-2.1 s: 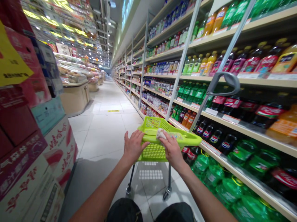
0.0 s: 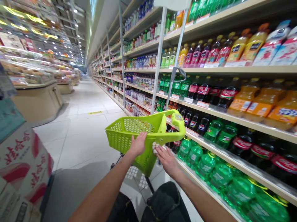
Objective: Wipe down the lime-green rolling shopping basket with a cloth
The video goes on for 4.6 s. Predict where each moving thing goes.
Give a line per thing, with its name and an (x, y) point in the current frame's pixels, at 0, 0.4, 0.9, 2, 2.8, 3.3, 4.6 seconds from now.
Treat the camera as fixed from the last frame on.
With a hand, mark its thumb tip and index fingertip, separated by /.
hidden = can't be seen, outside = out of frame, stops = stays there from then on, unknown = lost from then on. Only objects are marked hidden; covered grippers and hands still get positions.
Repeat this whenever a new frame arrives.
lime-green rolling shopping basket: (140, 137) (140, 139) (140, 140) (143, 144) (145, 144) stops
white patterned cloth: (157, 148) (158, 151) (160, 158) (174, 135) (157, 142) (147, 145) (122, 143)
left hand: (141, 145)/(146, 133) (140, 148)/(146, 135) (140, 150)/(145, 136) (142, 156)/(146, 141) (134, 159)/(138, 143) (129, 159)/(133, 145) (122, 147)/(125, 140)
right hand: (162, 155)/(156, 153) (162, 158)/(157, 156) (165, 163)/(159, 161) (179, 140)/(174, 134) (161, 144)/(157, 140) (154, 146)/(148, 141) (159, 144)/(158, 138)

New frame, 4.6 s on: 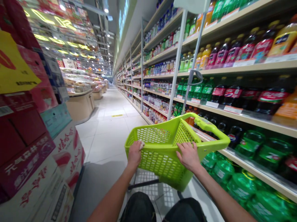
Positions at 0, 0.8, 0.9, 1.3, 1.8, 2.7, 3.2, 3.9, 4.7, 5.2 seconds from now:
white patterned cloth: (141, 145) (157, 148) (154, 146) (157, 154) (166, 163) (163, 169) (176, 175) (191, 156) (175, 169) (168, 166)
left hand: (140, 149)/(143, 142) (158, 151)/(162, 144) (154, 150)/(157, 143) (158, 146)/(158, 144) (159, 158)/(159, 154) (167, 160)/(170, 158) (174, 156)/(180, 161) (153, 158)/(155, 144) unknown
right hand: (178, 151)/(176, 144) (177, 154)/(172, 143) (178, 155)/(173, 144) (173, 152)/(171, 144) (173, 151)/(173, 151) (164, 177)/(162, 159) (178, 176)/(171, 161) (194, 167)/(188, 158) (174, 174)/(168, 170) (167, 174)/(162, 169)

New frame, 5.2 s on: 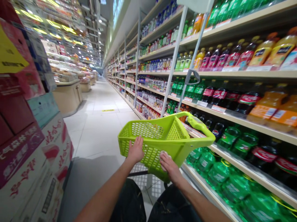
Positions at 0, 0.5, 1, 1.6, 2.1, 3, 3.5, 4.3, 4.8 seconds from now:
white patterned cloth: (163, 155) (152, 151) (137, 147) (126, 151) (140, 154) (155, 153) (165, 150) (174, 152) (182, 149)
left hand: (142, 151)/(142, 138) (134, 152)/(136, 138) (121, 151)/(127, 138) (115, 150)/(121, 136) (123, 151)/(130, 141) (137, 151)/(144, 140) (146, 150)/(153, 140) (156, 151)/(163, 141) (159, 152)/(166, 141)
right hand: (162, 162)/(157, 158) (150, 161)/(146, 157) (137, 159)/(133, 155) (124, 158)/(121, 156) (138, 159)/(135, 157) (154, 158)/(150, 155) (163, 157)/(159, 152) (175, 157)/(171, 153) (182, 158)/(178, 153)

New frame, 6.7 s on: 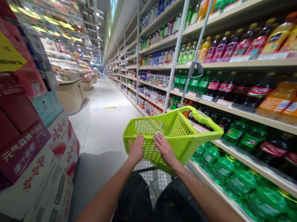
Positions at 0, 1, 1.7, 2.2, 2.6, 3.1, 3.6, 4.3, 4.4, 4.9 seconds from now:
white patterned cloth: (158, 136) (137, 151) (129, 134) (162, 134) (183, 130) (216, 131) (210, 130) (170, 130) (169, 129) (151, 135)
left hand: (139, 148)/(143, 137) (123, 149)/(129, 138) (121, 147)/(123, 135) (133, 148)/(139, 139) (139, 148)/(145, 139) (149, 151)/(155, 140) (149, 151)/(155, 140) (139, 147)/(143, 136) (136, 146)/(140, 136) (133, 150)/(137, 139)
right hand: (157, 150)/(153, 147) (136, 156)/(133, 154) (128, 147)/(125, 144) (160, 140)/(156, 136) (177, 139)/(173, 134) (209, 135)/(203, 130) (206, 136)/(201, 131) (167, 137)/(164, 132) (168, 136)/(164, 131) (151, 142)/(147, 137)

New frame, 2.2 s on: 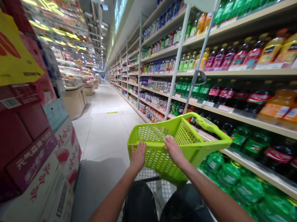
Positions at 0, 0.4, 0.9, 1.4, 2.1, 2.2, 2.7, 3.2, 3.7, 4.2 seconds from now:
lime-green rolling shopping basket: (169, 147) (169, 146) (167, 144) (167, 145) (166, 142) (166, 141) (167, 138) (165, 137) (161, 135) (162, 136)
white patterned cloth: (167, 139) (189, 136) (221, 137) (215, 135) (175, 135) (174, 134) (156, 141) (163, 139) (161, 142) (172, 147)
left hand: (139, 154)/(145, 144) (145, 154)/(151, 144) (155, 157)/(161, 145) (155, 157)/(161, 145) (145, 152)/(148, 141) (142, 152)/(145, 141) (139, 156)/(142, 145) (140, 160)/(144, 150) (151, 162)/(154, 151) (152, 157)/(155, 148)
right hand: (165, 146)/(162, 142) (183, 144)/(178, 140) (215, 141)/(208, 136) (212, 142)/(206, 137) (173, 142)/(169, 138) (173, 141)/(169, 137) (157, 148)/(152, 143) (163, 145)/(159, 140) (161, 149)/(157, 143) (171, 154)/(166, 147)

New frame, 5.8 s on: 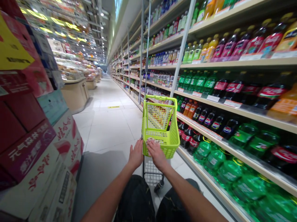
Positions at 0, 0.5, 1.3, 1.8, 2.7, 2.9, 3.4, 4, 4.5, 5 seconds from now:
white patterned cloth: (151, 142) (156, 142) (156, 156) (159, 154) (171, 155) (166, 140) (156, 153) (150, 145) (160, 141) (164, 142)
left hand: (139, 154)/(143, 141) (141, 151)/(147, 140) (143, 149)/(147, 140) (142, 151)/(148, 141) (147, 153)/(153, 142) (142, 150)/(147, 140) (136, 151)/(142, 140) (141, 153)/(146, 142) (144, 152)/(150, 142) (151, 151)/(156, 143)
right hand: (151, 151)/(147, 145) (157, 149)/(153, 143) (153, 160)/(148, 157) (159, 160)/(155, 155) (171, 160)/(168, 153) (166, 153)/(164, 145) (155, 159)/(151, 152) (151, 158)/(146, 152) (160, 147)/(156, 142) (163, 149)/(160, 144)

